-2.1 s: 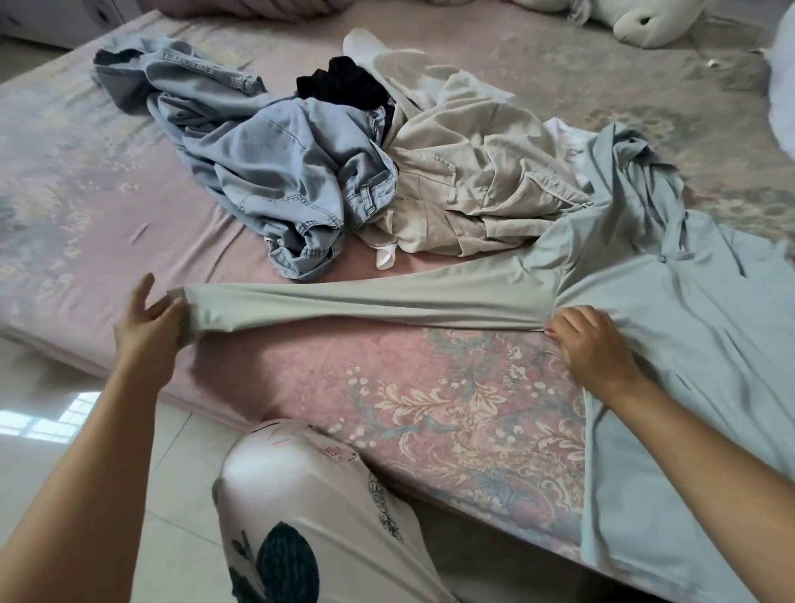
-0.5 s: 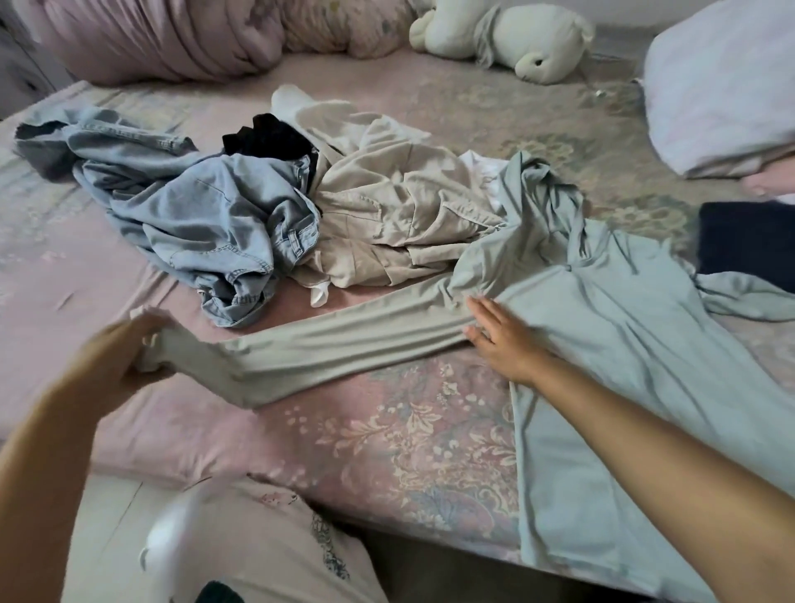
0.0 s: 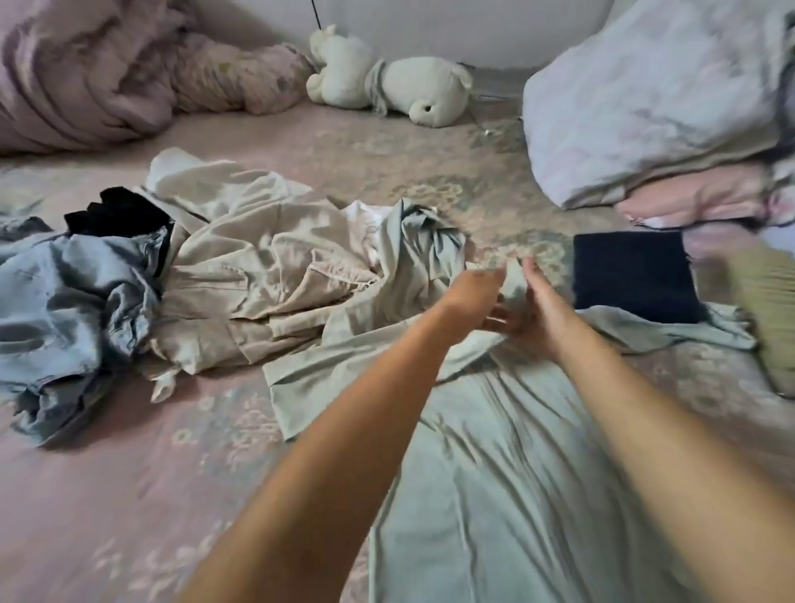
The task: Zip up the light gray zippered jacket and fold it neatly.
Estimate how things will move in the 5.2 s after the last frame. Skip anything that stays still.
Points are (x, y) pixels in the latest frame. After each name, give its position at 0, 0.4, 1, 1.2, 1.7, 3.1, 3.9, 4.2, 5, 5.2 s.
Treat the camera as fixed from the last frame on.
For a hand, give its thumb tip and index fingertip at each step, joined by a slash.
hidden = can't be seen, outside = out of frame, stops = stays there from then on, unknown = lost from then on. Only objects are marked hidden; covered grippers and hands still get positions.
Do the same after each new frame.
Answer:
light gray zippered jacket: (497, 410) (495, 409) (492, 401) (494, 397) (489, 429) (506, 464) (458, 421) (468, 420) (462, 412) (468, 411)
left hand: (498, 271)/(507, 291) (334, 325)/(336, 321) (370, 367)/(349, 350) (363, 366)/(345, 347) (391, 474)/(369, 450) (508, 586)/(494, 499) (576, 419)/(561, 378) stops
right hand: (512, 255)/(483, 285) (600, 259)/(590, 266) (577, 257)/(574, 256) (487, 285)/(487, 290) (525, 449)/(520, 409) (593, 521)/(587, 459) (718, 344)/(713, 317) (736, 301)/(732, 312) outside outside

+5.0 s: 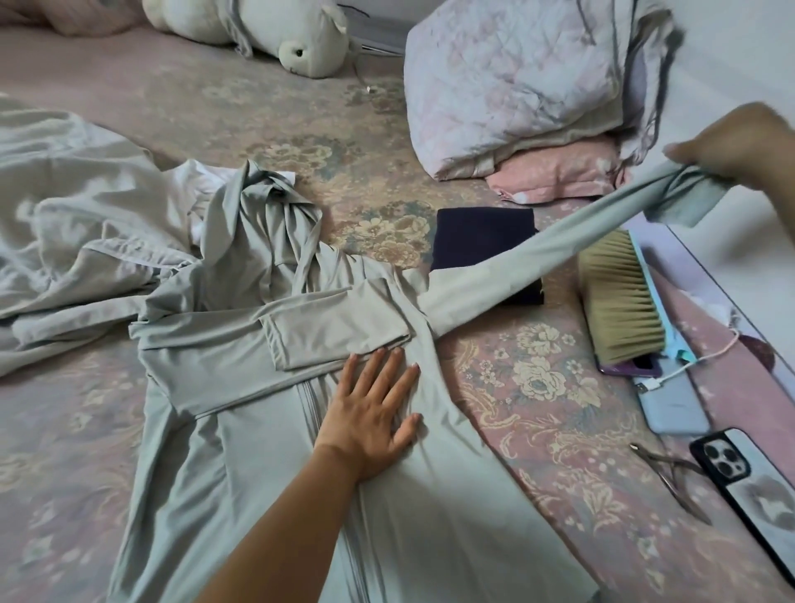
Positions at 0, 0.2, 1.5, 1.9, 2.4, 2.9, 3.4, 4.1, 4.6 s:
light gray zippered jacket: (311, 410) (310, 411) (327, 433) (322, 431) (326, 431) (315, 440) (314, 434) (340, 410) (338, 396)
left hand: (413, 414)/(408, 370) (414, 414)/(408, 371) (79, 368)/(63, 377) (28, 340)/(39, 348) (42, 384)/(11, 391) (90, 333)/(96, 333) (215, 342)/(208, 304) (269, 372)/(271, 334) (270, 373)/(273, 332)
right hand: (660, 153)/(698, 167) (631, 159)/(649, 173) (411, 349)/(402, 331) (416, 358)/(402, 340) (388, 299)/(390, 305) (302, 350)/(315, 313) (307, 342)/(313, 307) (294, 237)/(293, 215) (277, 173)/(272, 165)

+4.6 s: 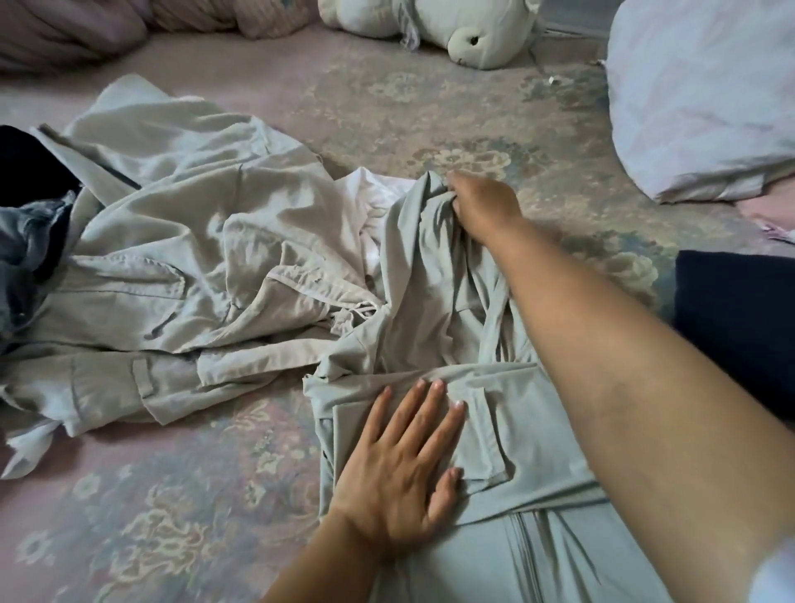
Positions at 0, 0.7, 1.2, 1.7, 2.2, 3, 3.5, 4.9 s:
light gray zippered jacket: (509, 485) outside outside outside outside outside outside outside
left hand: (456, 467)/(455, 403) (395, 508)/(378, 515) (454, 494)/(436, 517) (459, 507)/(447, 507) (444, 480)/(444, 482) (428, 539)/(422, 570) (389, 468)/(399, 511) (447, 555)/(442, 565)
right hand: (465, 191)/(456, 179) (604, 589)/(578, 563) (570, 404)/(601, 438) (590, 316)/(595, 323) (632, 177)/(622, 146) outside (559, 517)/(595, 538) (607, 518)/(614, 543)

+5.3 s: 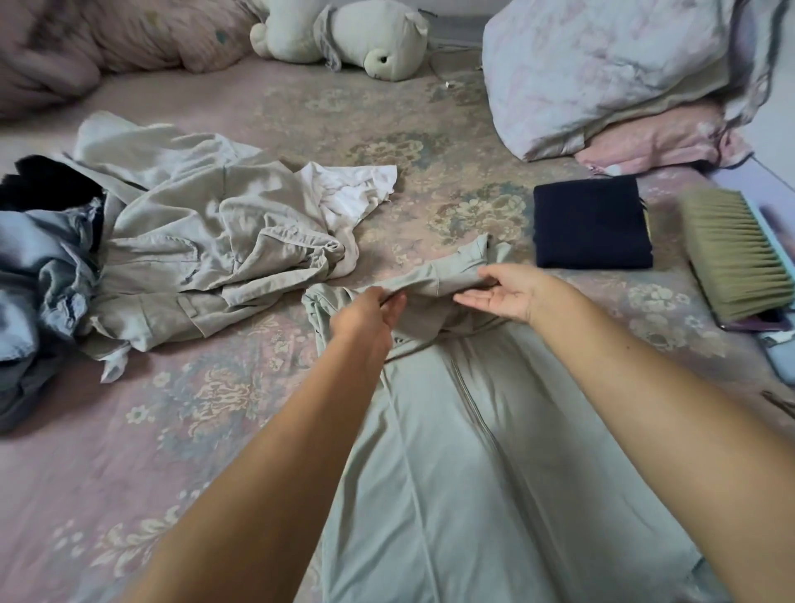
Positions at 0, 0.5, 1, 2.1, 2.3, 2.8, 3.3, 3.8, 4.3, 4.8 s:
light gray zippered jacket: (478, 423) (478, 422) (463, 413) (463, 394) (466, 394) (479, 411) (486, 435) (514, 422) (547, 434) (544, 427)
left hand: (387, 286)/(383, 285) (408, 373)/(393, 369) (340, 304)/(345, 323) (267, 299)/(273, 279) (339, 300)/(344, 273) (322, 354)/(346, 327) (337, 361)/(357, 349) (407, 308)/(418, 314) (517, 291)/(540, 281) (447, 289)/(455, 260)
right hand: (474, 269)/(466, 265) (498, 341)/(505, 321) (485, 285)/(502, 301) (482, 239)/(466, 238) (432, 253)/(422, 227) (365, 389)/(384, 346) (352, 514)/(352, 530) (528, 472)/(536, 486) (649, 461)/(644, 452) (637, 452)/(670, 459)

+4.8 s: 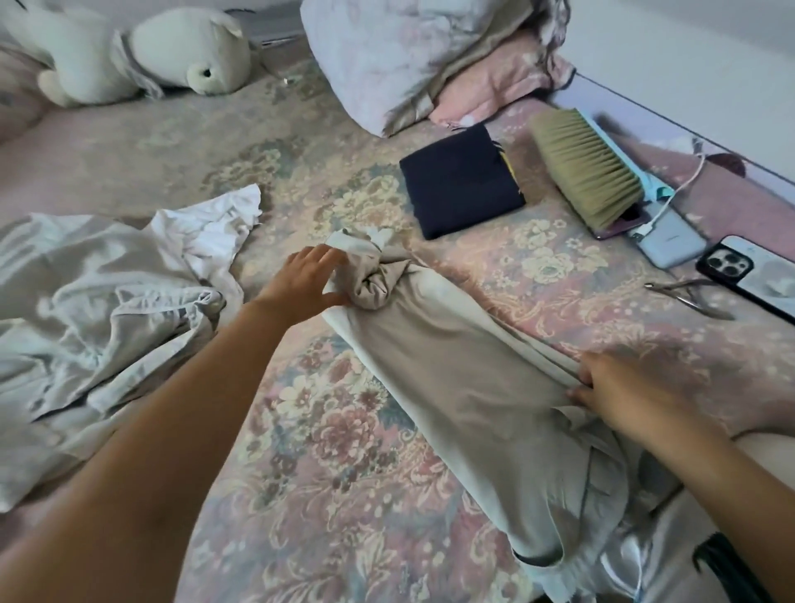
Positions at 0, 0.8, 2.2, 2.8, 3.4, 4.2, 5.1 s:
light gray zippered jacket: (478, 398) (464, 374) (471, 384) (459, 403) (462, 402) (464, 414) (464, 405)
left hand: (344, 298)/(342, 266) (377, 239)/(361, 219) (529, 558)/(540, 496) (527, 573)/(491, 585) (480, 539)/(457, 507) (544, 581)/(556, 600) outside
right hand: (564, 385)/(589, 383) (598, 387)/(587, 387) (615, 410)/(637, 402) (616, 470)/(620, 473) (571, 432)/(579, 400) (614, 439)/(621, 444) (651, 433)/(676, 451)

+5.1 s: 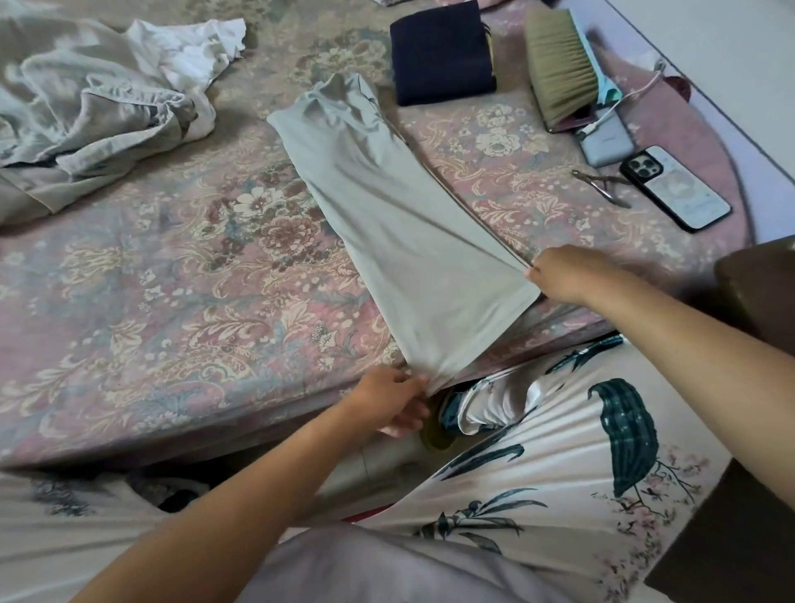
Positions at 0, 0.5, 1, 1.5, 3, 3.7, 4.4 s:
light gray zippered jacket: (395, 230) (395, 238) (403, 230) (378, 203) (363, 215) (347, 188) (348, 197)
left hand: (426, 378)/(425, 395) (364, 191)/(351, 150) (292, 127)/(265, 129) (276, 95)/(270, 82) (270, 141)/(258, 137) (288, 190)/(295, 167) (306, 178)/(294, 206)
right hand: (535, 273)/(549, 288) (414, 232)/(413, 194) (343, 105)/(371, 96) (332, 91)/(343, 82) (348, 130)/(359, 124) (403, 155)/(380, 147) (372, 150)/(385, 167)

